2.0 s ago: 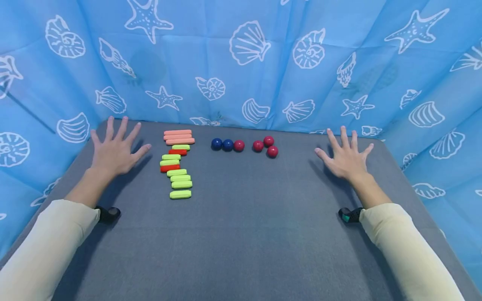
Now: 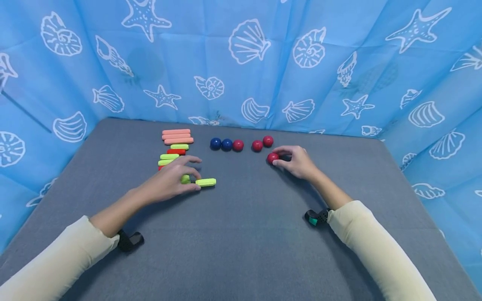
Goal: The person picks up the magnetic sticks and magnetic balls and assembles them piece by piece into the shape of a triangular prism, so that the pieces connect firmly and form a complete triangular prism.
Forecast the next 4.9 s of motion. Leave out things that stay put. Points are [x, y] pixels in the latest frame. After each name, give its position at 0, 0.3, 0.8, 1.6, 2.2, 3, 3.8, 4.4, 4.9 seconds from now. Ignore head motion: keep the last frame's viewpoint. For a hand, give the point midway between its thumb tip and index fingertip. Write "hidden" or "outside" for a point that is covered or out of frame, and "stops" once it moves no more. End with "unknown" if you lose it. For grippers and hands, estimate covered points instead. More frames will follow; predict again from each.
red magnetic ball: [273, 158] [269, 167] [262, 176] [262, 178] [262, 177] [261, 177] [262, 179] [267, 185] [269, 188]
yellow-green magnetic stick: [206, 182] [224, 174] [242, 176] [247, 176] [247, 174] [247, 174] [247, 175] [258, 173] [263, 174]
blue magnetic ball: [215, 144] [215, 144] [215, 144] [215, 144] [215, 144] [224, 166] [233, 171] [248, 163] [257, 163]
left hand: [204, 186] [222, 177] [241, 177] [226, 152] [221, 138] [230, 160] [239, 166] [225, 160] [192, 177]
right hand: [278, 158] [275, 166] [267, 176] [267, 177] [266, 177] [266, 177] [266, 176] [271, 181] [271, 184]

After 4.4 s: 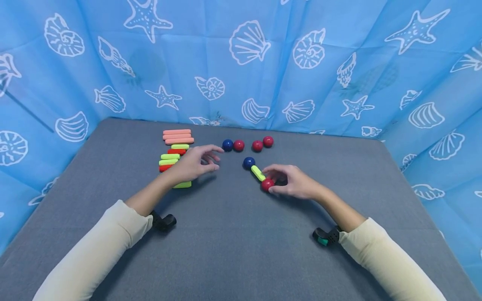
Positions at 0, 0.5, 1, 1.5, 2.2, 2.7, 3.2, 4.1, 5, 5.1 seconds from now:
yellow-green magnetic stick: [182, 185] [182, 185] [183, 186] [205, 188] [247, 186] stops
yellow-green magnetic stick: [183, 178] [183, 178] [183, 178] [183, 178] [183, 178] [183, 178] [183, 178] [189, 178] [240, 167] [243, 168]
left hand: [225, 160] [193, 177] [184, 186] [207, 185] [248, 182] [247, 182] [198, 173] [192, 177] [243, 164] [245, 164]

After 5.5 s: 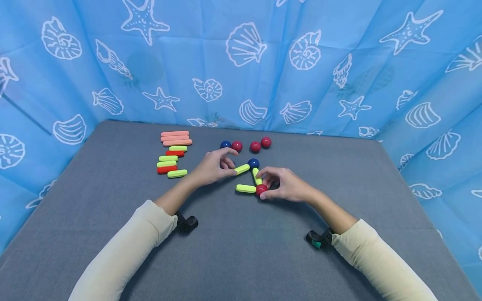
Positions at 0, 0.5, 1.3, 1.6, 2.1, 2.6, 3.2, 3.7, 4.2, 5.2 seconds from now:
blue magnetic ball: [225, 145] [225, 147] [223, 161] [224, 177] [229, 186] [229, 186] [229, 184] [230, 184] [233, 184] [233, 188]
left hand: [241, 163] [228, 141] [228, 156] [230, 172] [235, 179] [236, 179] [235, 177] [236, 176] [238, 177] [211, 170]

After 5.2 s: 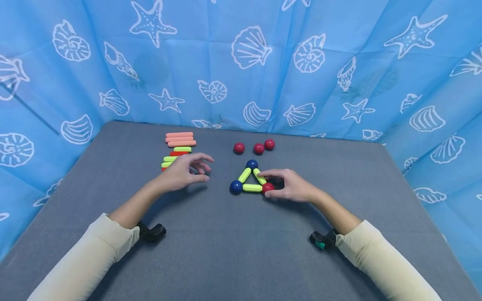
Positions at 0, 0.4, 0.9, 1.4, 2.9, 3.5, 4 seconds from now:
yellow-green magnetic stick: [181, 174] [181, 174] [186, 173] [222, 166] [251, 157] stops
left hand: [215, 171] [190, 170] [192, 172] [226, 162] [235, 157] [184, 164] [177, 170]

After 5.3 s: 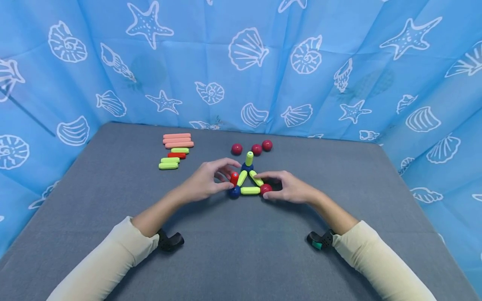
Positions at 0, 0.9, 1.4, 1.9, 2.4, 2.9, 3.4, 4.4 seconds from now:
red magnetic ball: [267, 145] [267, 145] [267, 145] [267, 145] [267, 145] [269, 140] [250, 147] [249, 150]
left hand: [241, 177] [241, 186] [240, 190] stops
right hand: [264, 186] [264, 187] [263, 185] [275, 145] [274, 143] [275, 138] [259, 145] [262, 147]

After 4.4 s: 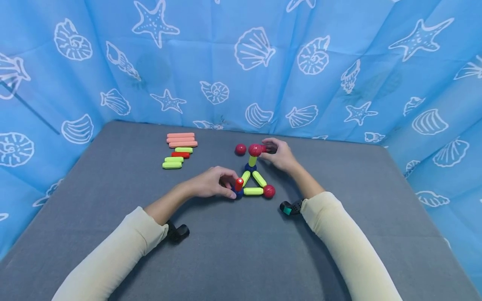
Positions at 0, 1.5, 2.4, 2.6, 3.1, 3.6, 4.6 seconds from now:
red magnetic ball: [263, 149] [239, 174] [244, 178] [245, 179] stops
left hand: [243, 191] [243, 189] [247, 193] [247, 194] [230, 176] [182, 139] [176, 132]
right hand: [267, 148] [247, 173] [266, 186] stops

